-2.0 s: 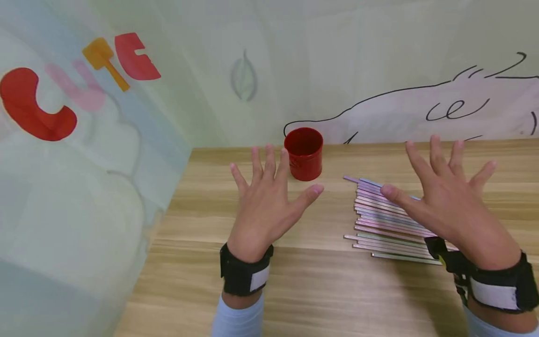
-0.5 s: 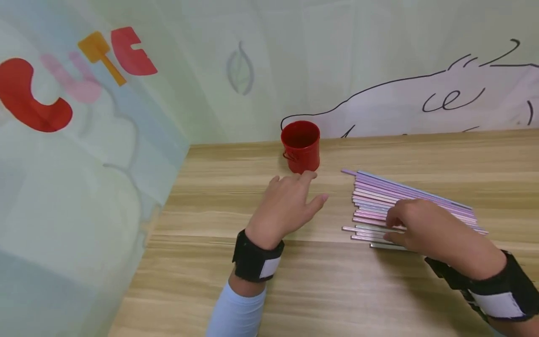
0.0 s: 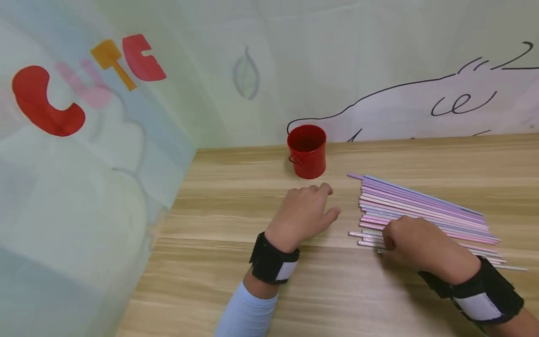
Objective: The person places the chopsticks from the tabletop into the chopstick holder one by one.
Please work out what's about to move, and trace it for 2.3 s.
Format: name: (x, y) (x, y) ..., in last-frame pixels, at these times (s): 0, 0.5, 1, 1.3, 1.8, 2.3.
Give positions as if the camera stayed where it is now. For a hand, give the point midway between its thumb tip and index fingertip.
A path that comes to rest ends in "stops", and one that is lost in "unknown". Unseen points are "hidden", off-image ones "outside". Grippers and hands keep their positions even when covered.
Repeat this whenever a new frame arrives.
pale green chopstick: (451, 259) (450, 261) (402, 253) (404, 236) (400, 210) (389, 190)
left hand: (322, 201) (324, 201) (343, 205) (367, 217) (380, 218) (369, 208)
right hand: (377, 251) (375, 252) (359, 232) (376, 205) (418, 174) (408, 177)

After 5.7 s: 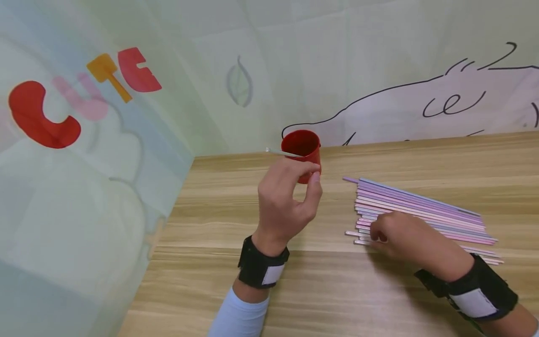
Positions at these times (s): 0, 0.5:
left hand: (306, 172) (321, 179)

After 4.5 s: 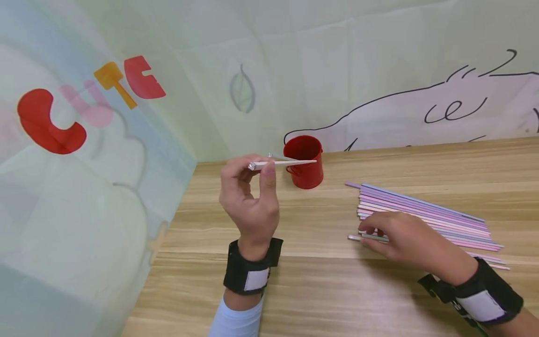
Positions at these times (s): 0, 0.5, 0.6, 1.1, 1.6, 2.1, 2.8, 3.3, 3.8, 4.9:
pale pink chopstick: (284, 164) (287, 161) (289, 161) (295, 161) (314, 156) stops
pale pink chopstick: (435, 255) (435, 255) (435, 255) (435, 255) (435, 255) (434, 258) (417, 261) (405, 265) (394, 252) (329, 205)
left hand: (256, 163) (265, 159) (267, 159) (270, 157) (271, 159) (288, 167) (316, 183) (339, 209) (344, 221) (305, 171)
right hand: (348, 236) (354, 241) (355, 241) (363, 244) (368, 245) (365, 247) (352, 242) (344, 236) (344, 228) (339, 237)

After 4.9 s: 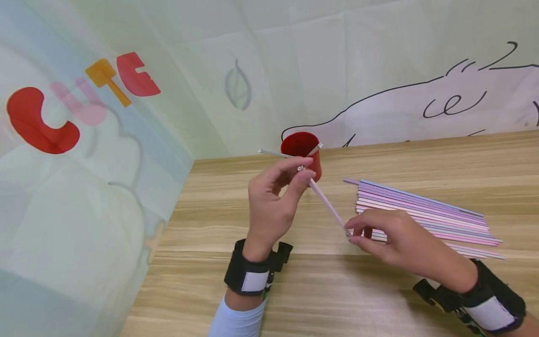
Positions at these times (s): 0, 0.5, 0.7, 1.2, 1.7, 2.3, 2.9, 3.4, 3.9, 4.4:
pale pink chopstick: (327, 203) (300, 182) (291, 178) (271, 166) (277, 162) (306, 156) stops
pale pink chopstick: (420, 244) (420, 244) (420, 244) (420, 244) (420, 244) (420, 244) (420, 244) (418, 249) (409, 253) (399, 257)
left hand: (302, 169) (264, 157) (254, 156) (232, 158) (252, 158) (274, 154) (296, 168) (320, 183) (334, 196) (336, 210)
right hand: (337, 234) (337, 237) (337, 237) (341, 236) (343, 237) (346, 237) (349, 237) (351, 240) (344, 244) (339, 240)

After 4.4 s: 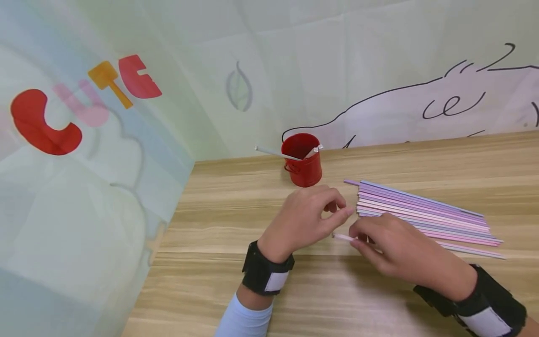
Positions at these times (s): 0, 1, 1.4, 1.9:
pale pink chopstick: (400, 256) (357, 227) (336, 218) (295, 179)
left hand: (337, 210) (327, 197) (318, 184) (266, 162)
right hand: (340, 240) (338, 228) (329, 235) (339, 220)

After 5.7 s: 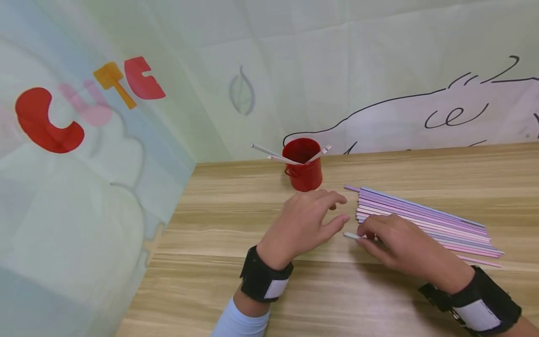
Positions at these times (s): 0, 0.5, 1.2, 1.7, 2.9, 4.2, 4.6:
pale green chopstick: (411, 257) (405, 258) (371, 235) (335, 212) (284, 170) (300, 161) (300, 161)
left hand: (335, 209) (339, 224) (327, 210) (308, 185) (246, 162) (280, 162) (287, 166)

